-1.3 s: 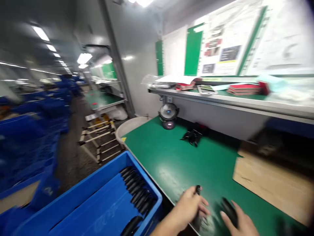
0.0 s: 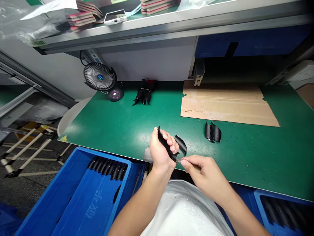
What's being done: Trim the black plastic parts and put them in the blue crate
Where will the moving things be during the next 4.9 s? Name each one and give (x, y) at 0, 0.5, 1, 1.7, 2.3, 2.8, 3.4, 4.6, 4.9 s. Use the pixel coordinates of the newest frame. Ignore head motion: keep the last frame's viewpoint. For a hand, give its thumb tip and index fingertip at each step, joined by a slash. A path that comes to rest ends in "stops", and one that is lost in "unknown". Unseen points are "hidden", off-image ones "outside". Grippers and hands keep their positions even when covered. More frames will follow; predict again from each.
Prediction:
utility knife: (183, 162) (184, 159) (195, 157) (212, 170) (203, 150) (181, 166) (182, 165) (215, 141) (206, 152)
curved black plastic part: (167, 146) (168, 146) (165, 146) (163, 136) (162, 131) stops
curved black plastic part: (181, 144) (181, 144) (181, 144) (181, 148) (174, 153) (165, 148) (165, 152) (152, 123) (152, 128)
curved black plastic part: (209, 132) (209, 132) (209, 132) (209, 132) (209, 132) (209, 132) (209, 132) (210, 125) (184, 153)
left hand: (158, 128)/(165, 139) (157, 130)/(167, 140) (156, 131)/(161, 136) (161, 124)/(157, 121) (166, 131)/(178, 141) (145, 121)/(161, 134) (150, 124)/(161, 140) (155, 123)/(154, 120) (182, 136)/(190, 145)
right hand: (184, 162)/(188, 175) (185, 160)/(185, 168) (182, 161)/(184, 154) (190, 153)/(189, 150) (203, 159)/(199, 144) (182, 168)/(177, 171) (183, 166)/(181, 173) (204, 133)/(205, 131) (200, 147)/(192, 145)

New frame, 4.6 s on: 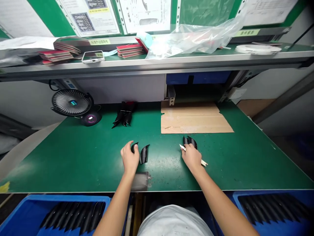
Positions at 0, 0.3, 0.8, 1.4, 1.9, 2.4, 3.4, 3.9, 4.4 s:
utility knife: (193, 155) (185, 170) (180, 182) (168, 188) (170, 188) (199, 201) (188, 177) (203, 150) (197, 156)
curved black plastic part: (186, 141) (166, 174) (149, 167) (150, 183) (152, 187) (155, 179) (165, 160) (186, 152) (186, 152)
curved black plastic part: (193, 142) (193, 142) (193, 142) (193, 142) (193, 142) (193, 142) (193, 142) (195, 145) (158, 164)
left hand: (137, 147)/(136, 144) (163, 157)/(171, 164) (136, 148)/(140, 159) (132, 164)/(137, 183) (135, 167)/(139, 186) (135, 159)/(139, 179) (159, 146)/(161, 152) (172, 158)/(168, 156) (145, 146)/(144, 161)
right hand: (184, 149)/(184, 147) (180, 165)/(173, 164) (177, 177)/(170, 174) (166, 189)/(158, 183) (171, 191)/(170, 202) (177, 192)/(171, 179) (176, 167)/(177, 171) (200, 150)/(202, 153) (181, 176)/(174, 161)

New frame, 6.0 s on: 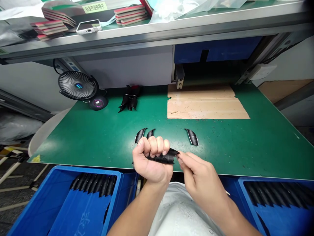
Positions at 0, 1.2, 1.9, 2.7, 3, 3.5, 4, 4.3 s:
utility knife: (181, 161) (218, 163) (221, 163) (223, 148) (222, 150) (219, 156) stops
curved black plastic part: (151, 133) (151, 133) (151, 133) (151, 133) (147, 136) (132, 181) (129, 179) (131, 177)
curved black plastic part: (164, 157) (196, 146) (193, 150) (189, 136) (190, 139) stops
left hand: (143, 141)/(147, 158) (194, 150)/(199, 139) (198, 155)/(202, 149) (183, 142)/(189, 138) (155, 144)/(153, 140) (141, 174)/(147, 170) (116, 158)/(118, 156) (117, 156)/(119, 154)
right hand: (184, 164)/(176, 165) (204, 148)/(201, 146) (206, 157)/(205, 153) (218, 148)/(223, 141) (215, 150)/(217, 141) (157, 175)/(150, 167) (148, 172)/(143, 165) (154, 171)/(143, 168)

